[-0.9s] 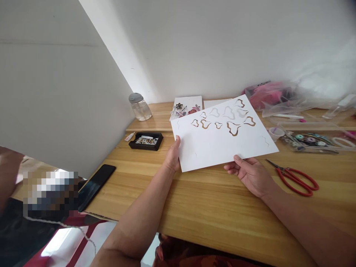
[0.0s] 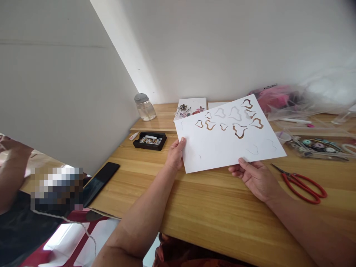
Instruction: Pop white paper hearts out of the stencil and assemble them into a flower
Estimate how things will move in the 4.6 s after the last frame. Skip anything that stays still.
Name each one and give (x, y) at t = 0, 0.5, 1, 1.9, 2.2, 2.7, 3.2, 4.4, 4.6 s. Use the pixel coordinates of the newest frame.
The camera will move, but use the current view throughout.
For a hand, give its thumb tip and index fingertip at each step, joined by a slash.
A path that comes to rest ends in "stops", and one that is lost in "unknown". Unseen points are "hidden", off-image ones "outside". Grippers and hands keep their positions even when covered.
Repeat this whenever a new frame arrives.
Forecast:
white paper stencil sheet with heart cutouts: (228, 136) (231, 135) (232, 135) (234, 133) (235, 133) (234, 133) (226, 135) (213, 135) (214, 135)
left hand: (187, 138)/(188, 139) (191, 141)/(191, 139) (192, 142)/(191, 140) (198, 149)/(196, 143) (198, 149)/(195, 142) (191, 141)/(192, 140) (183, 137)/(185, 137) (179, 138)/(182, 135) (178, 138)/(182, 136)
right hand: (238, 160)/(238, 160) (241, 159)/(241, 159) (241, 158)/(241, 160) (243, 158)/(243, 161) (243, 159)/(243, 161) (242, 158)/(243, 160) (241, 158)/(240, 162) (264, 145)/(263, 147) (271, 142)/(263, 145)

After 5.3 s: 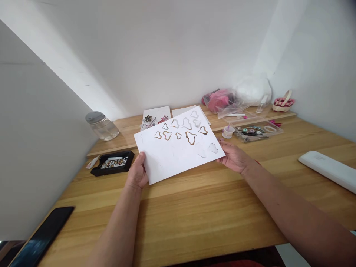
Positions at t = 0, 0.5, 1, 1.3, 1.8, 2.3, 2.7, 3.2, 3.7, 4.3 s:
white paper stencil sheet with heart cutouts: (178, 145) (179, 144) (178, 143) (177, 143) (178, 142) (180, 144) (178, 144) (168, 139) (171, 141) (183, 152)
white paper heart: (213, 148) (213, 149) (212, 148) (212, 146) (212, 146) (216, 150) (213, 148) (209, 153) (206, 180) (206, 180)
left hand: (144, 153)/(148, 150) (144, 153)/(148, 150) (143, 153)/(147, 151) (143, 153)/(146, 150) (143, 154)/(147, 150) (145, 154)/(148, 151) (144, 154)/(147, 151) (137, 153)/(140, 149) (138, 153)/(142, 149) (147, 154)/(150, 153)
right hand: (214, 144)/(212, 144) (212, 147)/(211, 146) (213, 146)/(211, 147) (214, 145)/(211, 146) (214, 149)/(214, 149) (214, 150)/(212, 149) (212, 148)/(211, 147) (207, 153)/(210, 155) (205, 164)/(206, 161) (210, 151)/(208, 149)

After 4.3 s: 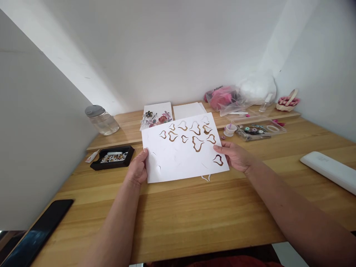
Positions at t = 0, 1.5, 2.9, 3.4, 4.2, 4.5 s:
white paper stencil sheet with heart cutouts: (184, 148) (182, 145) (186, 141) (186, 143) (185, 144) (188, 142)
white paper heart: hidden hidden (205, 150) (205, 153) (205, 155) (207, 161)
left hand: (147, 150)/(150, 148) (148, 149)/(150, 148) (207, 157)/(203, 150) (206, 157)/(201, 153) (207, 155)/(201, 156) (209, 159)/(201, 159)
right hand: (212, 148)/(209, 146) (214, 141)/(211, 141) (212, 143)/(204, 148) (211, 145)/(207, 155) (211, 145)/(207, 155) (213, 143)/(207, 151)

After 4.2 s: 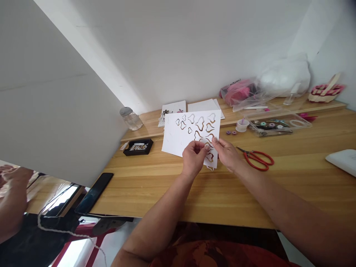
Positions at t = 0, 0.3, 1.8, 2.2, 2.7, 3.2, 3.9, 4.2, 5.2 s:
white paper stencil sheet with heart cutouts: (190, 136) (193, 135) (198, 129) (191, 136) (188, 141) (182, 133) (186, 134) (188, 134) (191, 135)
white paper heart: (207, 146) (208, 151) (204, 176) stops
left hand: (209, 146)/(204, 147) (209, 149)/(204, 150) (173, 132)/(176, 132) (156, 139)/(162, 142) (159, 140)/(160, 142) (155, 138)/(156, 141) (158, 139)/(160, 142) (160, 139)/(162, 143) (163, 141)/(166, 139)
right hand: (212, 137)/(210, 147) (215, 135)/(212, 143) (221, 129)/(213, 128) (220, 129)/(214, 131) (218, 132)/(211, 136) (209, 141)/(210, 142) (211, 140)/(214, 139) (212, 139)/(215, 137) (215, 136)/(217, 136)

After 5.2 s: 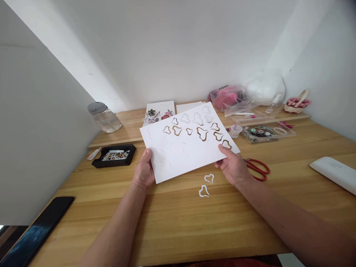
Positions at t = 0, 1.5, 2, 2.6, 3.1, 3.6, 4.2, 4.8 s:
white paper stencil sheet with heart cutouts: (187, 142) (189, 153) (191, 153) (191, 153) (185, 144) (184, 140) (186, 138) (188, 136)
right hand: (218, 145)/(217, 144) (212, 158)/(209, 154) (212, 159)/(212, 155) (211, 158)/(210, 154) (211, 157)/(211, 155) (210, 156)/(212, 155) (210, 155)/(214, 153) (211, 155)/(214, 151)

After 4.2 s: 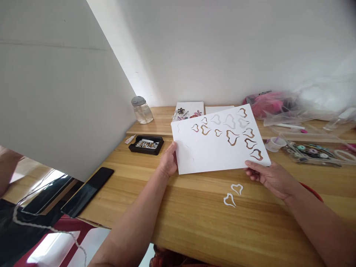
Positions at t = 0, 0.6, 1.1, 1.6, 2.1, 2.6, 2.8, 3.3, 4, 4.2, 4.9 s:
white paper stencil sheet with heart cutouts: (218, 141) (220, 140) (223, 141) (221, 139) (220, 140) (220, 139) (219, 139) (221, 142) (216, 140) (219, 140) (227, 138)
left hand: (175, 142)/(180, 141) (177, 142)/(179, 143) (181, 144)/(182, 145) (187, 149)/(185, 145) (187, 150)/(183, 145) (188, 151)/(182, 143) (188, 152)/(181, 143) (179, 141)/(179, 146) (189, 150)/(184, 143) (192, 152)/(187, 144) (195, 155)/(192, 147)
right hand: (244, 164)/(246, 163) (244, 164)/(246, 161) (248, 161)/(250, 158) (249, 159)/(250, 157) (248, 160)/(248, 158) (247, 160)/(247, 157) (246, 162)/(246, 158) (251, 156)/(252, 156) (254, 153)/(248, 155) (246, 158)/(243, 163) (248, 156)/(248, 163)

